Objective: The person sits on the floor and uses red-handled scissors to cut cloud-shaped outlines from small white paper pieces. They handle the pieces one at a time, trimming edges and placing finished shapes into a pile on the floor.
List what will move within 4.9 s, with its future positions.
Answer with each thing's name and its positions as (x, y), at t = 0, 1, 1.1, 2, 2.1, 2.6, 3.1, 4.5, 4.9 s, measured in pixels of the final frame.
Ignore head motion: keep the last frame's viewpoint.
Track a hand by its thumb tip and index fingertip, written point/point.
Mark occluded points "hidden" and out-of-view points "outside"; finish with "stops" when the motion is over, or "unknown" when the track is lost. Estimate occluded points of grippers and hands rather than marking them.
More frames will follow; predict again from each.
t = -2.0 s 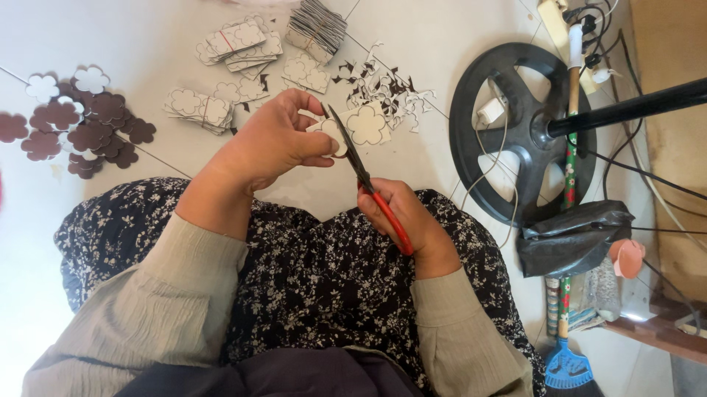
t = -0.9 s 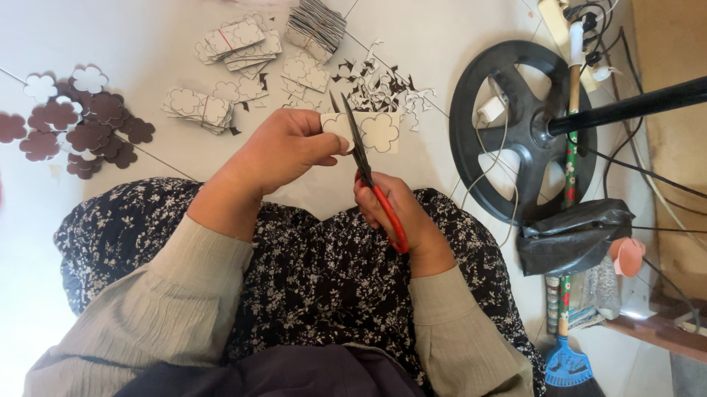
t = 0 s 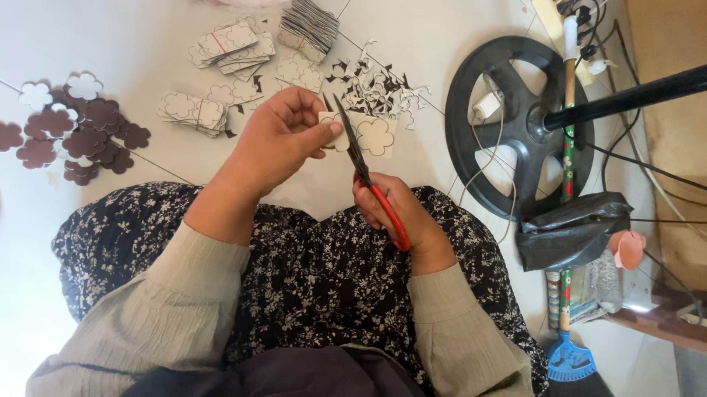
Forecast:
red-handled scissors: (365, 175) (380, 174) (379, 174) (381, 177) (381, 177) (376, 176) (373, 173) (372, 172) (377, 161)
white paper piece with cloud outlines: (356, 132) (365, 122) (364, 122) (361, 133) (360, 133) (357, 136) (355, 127) (350, 127) (355, 112)
left hand: (336, 128)/(328, 121) (365, 145)/(356, 146) (367, 146)/(357, 147) (357, 150)/(345, 147) (356, 150)/(345, 147) (348, 150)/(339, 148) (350, 144)/(348, 139) (346, 143)/(349, 138) (350, 124)/(355, 122)
right hand: (360, 188)/(356, 202) (372, 181)/(350, 173) (372, 181)/(349, 169) (369, 183)/(365, 194) (369, 184)/(366, 195) (366, 188)/(363, 194) (360, 183)/(359, 191) (364, 181)/(357, 190) (368, 167)/(363, 182)

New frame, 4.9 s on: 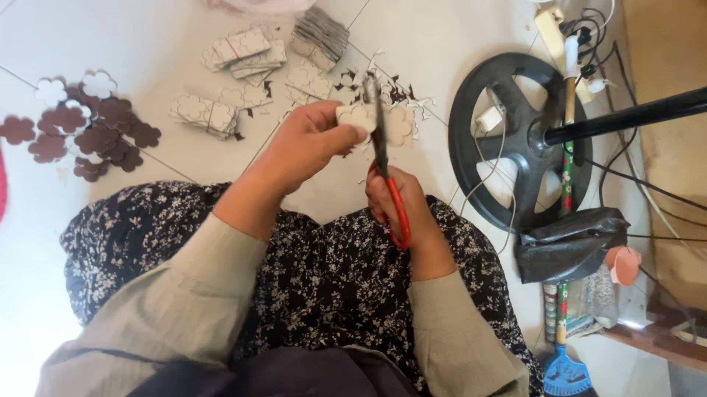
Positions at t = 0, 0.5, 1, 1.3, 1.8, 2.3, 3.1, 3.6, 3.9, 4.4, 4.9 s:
red-handled scissors: (383, 169) (387, 129) (387, 142) (387, 139) (383, 147) (383, 144) (389, 146) (385, 153) (378, 150) (380, 152) (387, 151)
white paper piece with cloud outlines: (365, 120) (381, 73) (376, 87) (377, 86) (363, 91) (372, 85) (375, 90) (369, 99) (360, 76) (367, 103) (374, 103)
left hand: (359, 131)/(363, 130) (378, 79)/(378, 84) (374, 92)/(371, 104) (374, 93)/(371, 105) (365, 98)/(362, 105) (370, 96)/(378, 95) (373, 100)/(377, 104) (365, 111)/(362, 120) (357, 88)/(357, 89) (364, 113)/(369, 111) (370, 115)/(368, 124)
right hand: (374, 174)/(368, 189) (379, 131)/(364, 143) (376, 141)/(365, 151) (377, 141)/(364, 154) (372, 153)/(365, 167) (377, 150)/(360, 159) (382, 151)/(371, 171) (378, 164)/(363, 173) (385, 156)/(354, 175) (375, 162)/(355, 171) (384, 166)/(360, 167)

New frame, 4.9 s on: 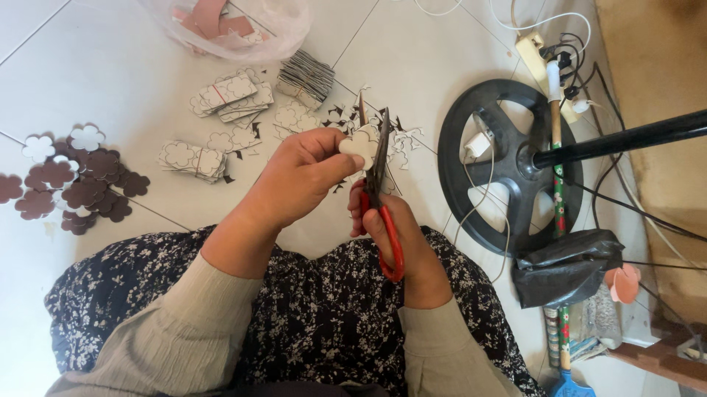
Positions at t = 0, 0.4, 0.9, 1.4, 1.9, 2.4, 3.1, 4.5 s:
white paper piece with cloud outlines: (359, 148) (357, 152) (349, 157) (349, 156) (362, 161) (369, 166) (366, 168) (360, 162)
left hand: (356, 160)/(355, 168) (354, 162)/(353, 170) (348, 167)/(348, 172) (350, 155)/(350, 156) (363, 165)/(357, 165) (370, 167)/(366, 166) (365, 168)/(364, 166) (362, 159)/(363, 166)
right hand: (371, 213)/(349, 207) (371, 212)/(355, 214) (369, 220)/(354, 219) (368, 218)/(357, 217) (383, 222)/(360, 223) (379, 213)/(351, 192) (374, 212)/(363, 216) (371, 207)/(365, 213)

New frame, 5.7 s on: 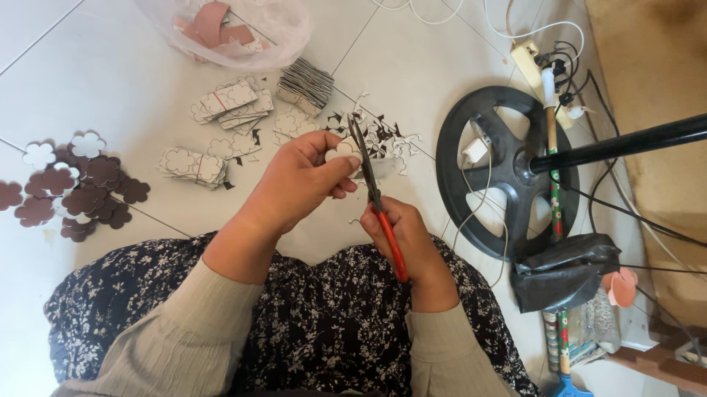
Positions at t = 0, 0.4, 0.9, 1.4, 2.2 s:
left hand: (354, 158)/(355, 156) (352, 157)/(351, 153) (354, 164)/(356, 166) (359, 167)/(356, 177) (352, 170)/(350, 176)
right hand: (362, 214)/(365, 223) (358, 213)/(363, 225) (360, 215)/(353, 220) (360, 216)/(351, 216) (357, 215)/(357, 219)

